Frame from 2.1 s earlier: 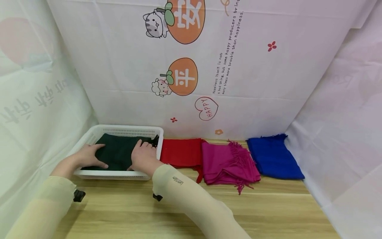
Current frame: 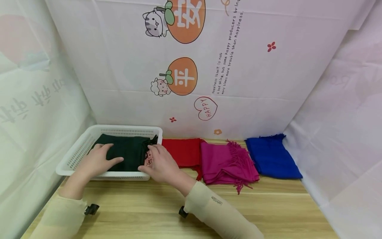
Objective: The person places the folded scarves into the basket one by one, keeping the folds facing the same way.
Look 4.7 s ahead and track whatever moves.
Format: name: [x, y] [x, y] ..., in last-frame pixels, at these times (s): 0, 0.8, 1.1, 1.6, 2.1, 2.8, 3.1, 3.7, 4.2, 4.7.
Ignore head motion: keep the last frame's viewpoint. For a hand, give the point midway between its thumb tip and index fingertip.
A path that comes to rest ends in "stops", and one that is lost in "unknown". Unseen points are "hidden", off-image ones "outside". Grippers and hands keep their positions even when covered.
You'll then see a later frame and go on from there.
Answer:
left hand: [121, 151] [135, 152] [141, 153] [152, 155] [164, 158] [179, 162] [184, 164] [193, 166] [200, 168] [208, 170]
right hand: [148, 157] [161, 157] [168, 157] [181, 157] [195, 156] [216, 154] [227, 153] [245, 152] [255, 154] [265, 159]

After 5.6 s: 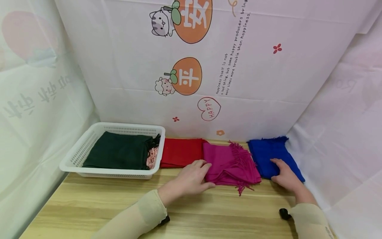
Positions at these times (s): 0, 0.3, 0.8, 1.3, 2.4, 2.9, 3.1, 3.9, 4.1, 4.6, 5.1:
folded blue scarf: [275, 157] [275, 157] [273, 157] [272, 158] [277, 172] [280, 178] [280, 180] [274, 195] stops
right hand: [276, 169] [278, 169] [278, 168] [280, 172] [268, 182] [260, 183] [259, 183] [270, 181] [275, 177] [280, 172] [283, 169]

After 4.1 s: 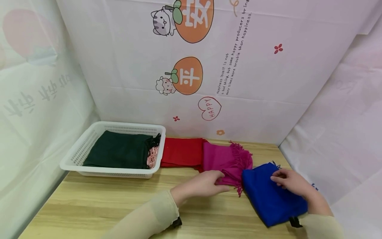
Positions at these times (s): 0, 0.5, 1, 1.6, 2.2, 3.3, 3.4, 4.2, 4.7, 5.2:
folded blue scarf: [275, 194] [275, 194] [274, 193] [275, 194] [275, 194] [274, 196] [274, 196] [272, 197] [268, 198] [264, 198]
left hand: [231, 182] [244, 184] [251, 191] [256, 190] [259, 189] [260, 188] [260, 188] [255, 192] [250, 190] [246, 191]
right hand: [275, 177] [281, 172] [284, 169] [284, 170] [282, 173] [279, 176] [278, 176] [277, 178] [273, 179] [269, 179]

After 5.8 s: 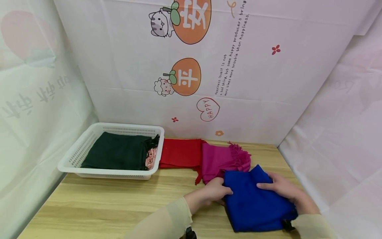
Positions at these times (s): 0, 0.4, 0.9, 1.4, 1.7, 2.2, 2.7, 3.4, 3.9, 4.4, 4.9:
folded blue scarf: [254, 200] [249, 199] [241, 200] [234, 201] [229, 200] [222, 200] [214, 199] [206, 199] [200, 197] [196, 192] [196, 186]
left hand: [235, 189] [230, 187] [223, 187] [216, 186] [212, 185] [207, 183] [201, 181] [193, 179] [187, 177] [182, 171] [181, 167]
right hand: [260, 179] [256, 180] [250, 181] [245, 182] [242, 182] [237, 184] [229, 184] [222, 183] [217, 181] [215, 178] [214, 171]

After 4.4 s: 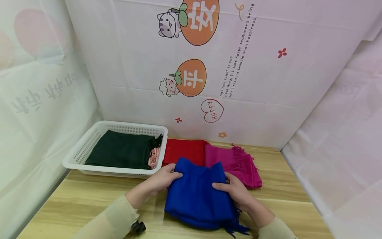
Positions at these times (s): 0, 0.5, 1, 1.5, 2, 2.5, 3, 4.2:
folded blue scarf: [199, 193] [198, 187] [195, 180] [185, 171] [175, 163] [165, 158] [153, 154] [135, 147]
left hand: [185, 172] [184, 168] [180, 161] [169, 151] [160, 145] [150, 141] [141, 137] [124, 129]
right hand: [217, 179] [217, 172] [214, 166] [207, 158] [199, 151] [188, 145] [178, 142] [159, 137]

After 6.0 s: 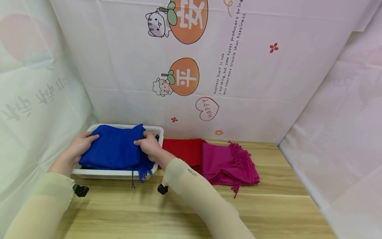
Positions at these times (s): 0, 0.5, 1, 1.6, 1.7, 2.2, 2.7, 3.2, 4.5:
left hand: [98, 133] [101, 137] [101, 139] [104, 142] [104, 142] [107, 141] [110, 143] [110, 142] [121, 144]
right hand: [141, 138] [140, 140] [140, 141] [140, 142] [140, 142] [138, 145] [136, 152] [138, 154] [157, 155]

